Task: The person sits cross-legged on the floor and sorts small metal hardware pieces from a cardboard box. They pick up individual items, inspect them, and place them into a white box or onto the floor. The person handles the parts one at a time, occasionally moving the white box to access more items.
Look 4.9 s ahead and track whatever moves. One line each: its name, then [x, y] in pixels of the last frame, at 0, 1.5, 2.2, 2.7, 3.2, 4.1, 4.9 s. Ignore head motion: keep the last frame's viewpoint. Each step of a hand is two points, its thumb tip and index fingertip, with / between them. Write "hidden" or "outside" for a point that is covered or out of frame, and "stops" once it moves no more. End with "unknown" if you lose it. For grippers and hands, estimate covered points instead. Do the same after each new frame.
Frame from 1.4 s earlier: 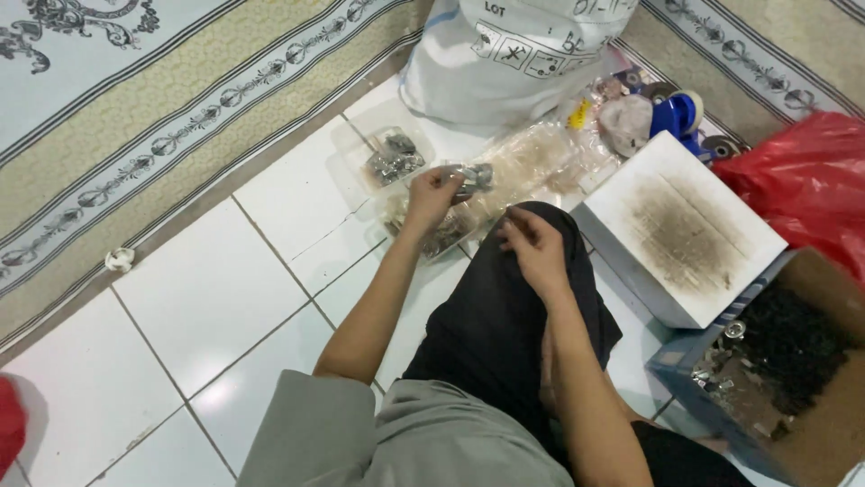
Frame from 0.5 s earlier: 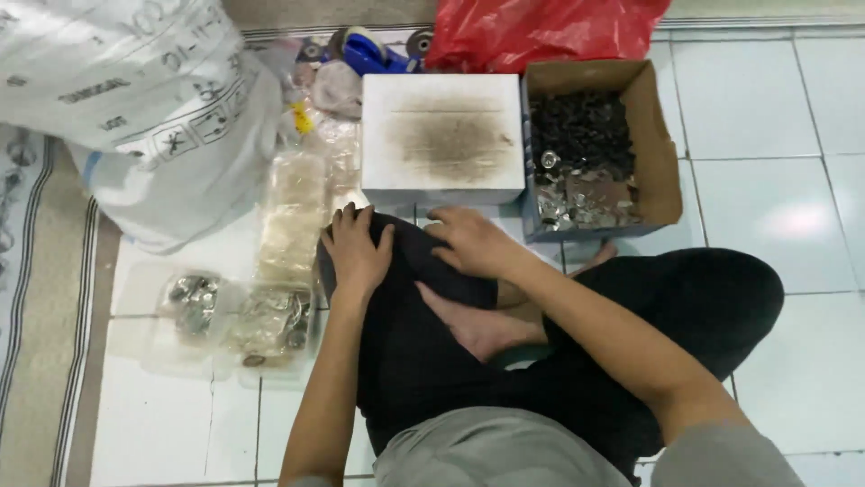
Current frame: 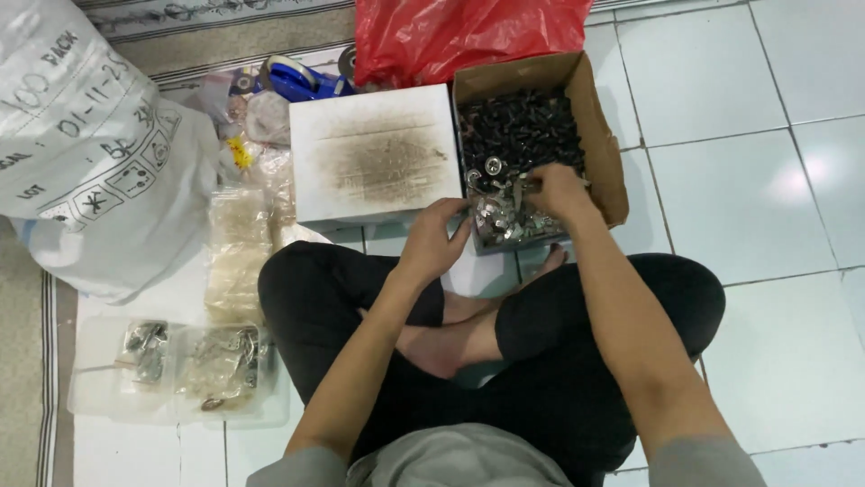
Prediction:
left hand: [471, 218]/[473, 203] [467, 170]/[472, 166] [492, 162]/[498, 157] [497, 171]/[497, 177] [497, 189]/[497, 195] [514, 159]/[520, 155] [499, 148]/[513, 148]
right hand: [530, 198]/[528, 182] [502, 197]/[502, 190] [523, 171]/[520, 170] [520, 178]/[521, 174] [527, 176]/[527, 174] [527, 164]/[527, 164] [514, 167]/[512, 162]

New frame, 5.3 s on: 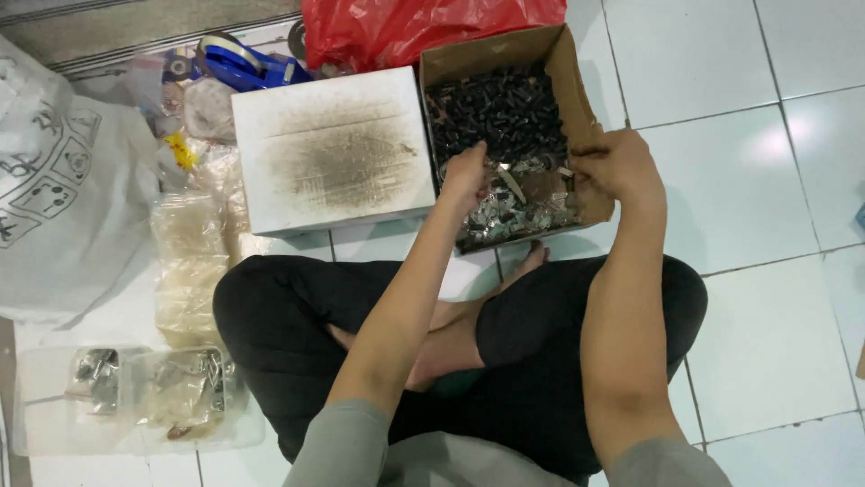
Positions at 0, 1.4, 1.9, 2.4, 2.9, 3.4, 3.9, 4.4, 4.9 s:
bunch of small silver metal tabs: [482, 187] hidden [505, 189] [507, 185] [508, 182] [512, 179] [512, 181] [466, 165] [351, 143]
left hand: [484, 140]/[487, 158] [499, 206]/[498, 204] [514, 194]/[510, 190] [504, 182]/[511, 179] [511, 180]/[513, 174] [509, 174]/[513, 168] [520, 167]/[516, 162] [460, 154]/[463, 144] [345, 135]/[339, 131]
right hand: [569, 163]/[579, 155] [532, 200]/[529, 193] [521, 198]/[514, 191] [522, 189]/[514, 185] [516, 187]/[515, 185] [525, 175]/[527, 179] [526, 174]/[514, 165] [470, 160]/[469, 148] [344, 151]/[342, 140]

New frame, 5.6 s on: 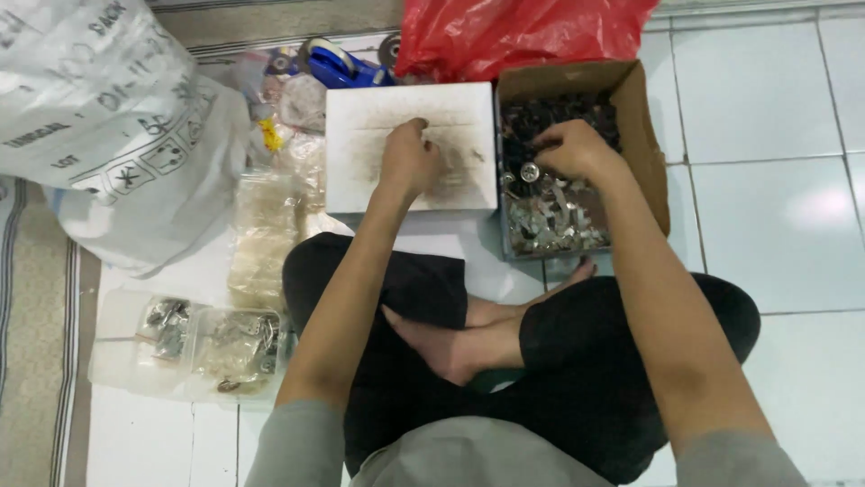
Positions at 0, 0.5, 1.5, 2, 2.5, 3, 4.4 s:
left hand: [428, 144]/[421, 125] [541, 218]/[543, 215] [540, 202]/[542, 198] [539, 222]/[535, 223] [570, 204]/[570, 199] [569, 211]/[565, 191] [569, 184]/[574, 189]
right hand: [538, 161]/[535, 146] [573, 227]/[576, 224] [580, 216]/[571, 198] [606, 217]/[603, 212] [598, 212]/[598, 203] [595, 212]/[594, 199] [593, 186]/[582, 176]

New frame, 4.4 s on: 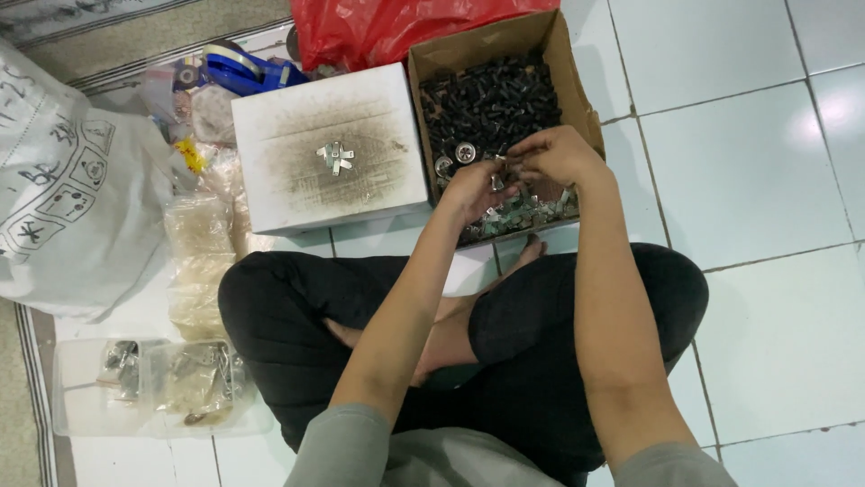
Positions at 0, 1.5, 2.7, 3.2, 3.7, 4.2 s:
left hand: [502, 162]/[511, 165] [479, 155]/[487, 167] [479, 158]/[487, 170] [494, 159]/[508, 171] [481, 162]/[496, 168] [498, 144]/[496, 161]
right hand: [520, 164]/[508, 154] [523, 183]/[533, 184] [526, 174]/[525, 164] [511, 164]/[523, 158] [534, 179]/[540, 181] [491, 169]/[500, 166]

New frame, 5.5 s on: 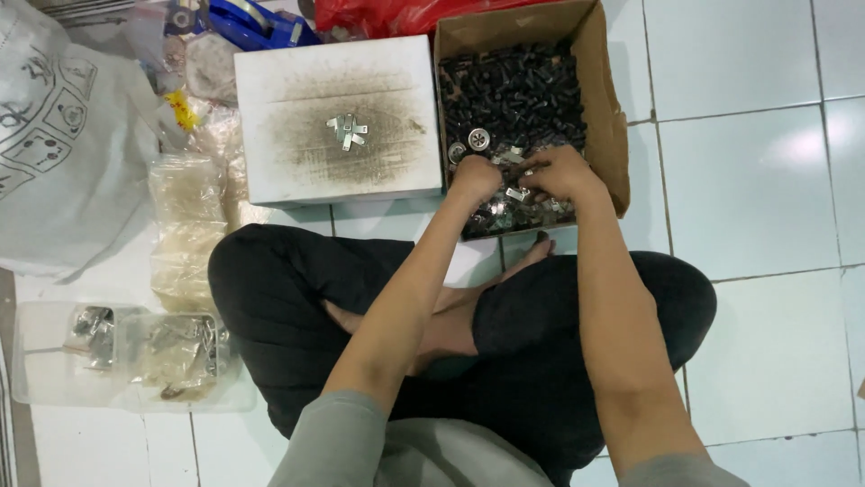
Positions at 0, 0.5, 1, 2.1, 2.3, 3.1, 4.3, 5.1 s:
bunch of small silver metal tabs: hidden [517, 178] [521, 173] [501, 161] [491, 155] [484, 158] [486, 155] [507, 167]
left hand: [496, 172]/[493, 182] [510, 182]/[508, 185] [507, 174]/[509, 179] [501, 130]/[507, 149] [490, 120]/[493, 141] [484, 124]/[492, 142] [485, 127]/[497, 141] [505, 166]/[505, 167]
right hand: [514, 180]/[519, 167] [526, 173]/[524, 166] [528, 173]/[517, 162] [532, 168]/[528, 155] [513, 184]/[513, 178] [495, 198]/[497, 189] [483, 197]/[491, 195] [523, 194]/[525, 185]

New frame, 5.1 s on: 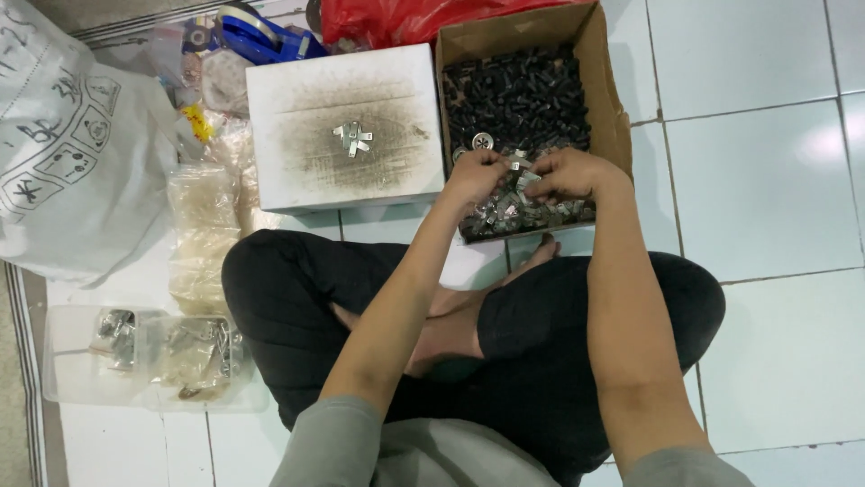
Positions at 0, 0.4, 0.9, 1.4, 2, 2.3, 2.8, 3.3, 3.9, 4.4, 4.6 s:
bunch of small silver metal tabs: [508, 166] [508, 171] [514, 173] [512, 167] [516, 174] [516, 174] [510, 157] [382, 132] [353, 126] [345, 137] [345, 137]
left hand: [506, 165]/[507, 167] [502, 168]/[507, 168] [519, 179]/[512, 173] [520, 180]/[514, 174] [514, 175]/[510, 170] [517, 178]/[513, 172] [513, 162]/[510, 158] [378, 128]/[377, 124] [329, 143]/[336, 112] [350, 169]/[345, 153] [441, 184]/[449, 169]
right hand: [524, 193]/[526, 184] [528, 187]/[531, 178] [524, 175]/[522, 173] [527, 167]/[517, 170] [525, 163]/[515, 172] [521, 180]/[518, 171] [521, 161]/[521, 160] [392, 132]/[391, 131] [379, 132]/[369, 120] [546, 155]/[549, 142] [531, 203]/[530, 181]

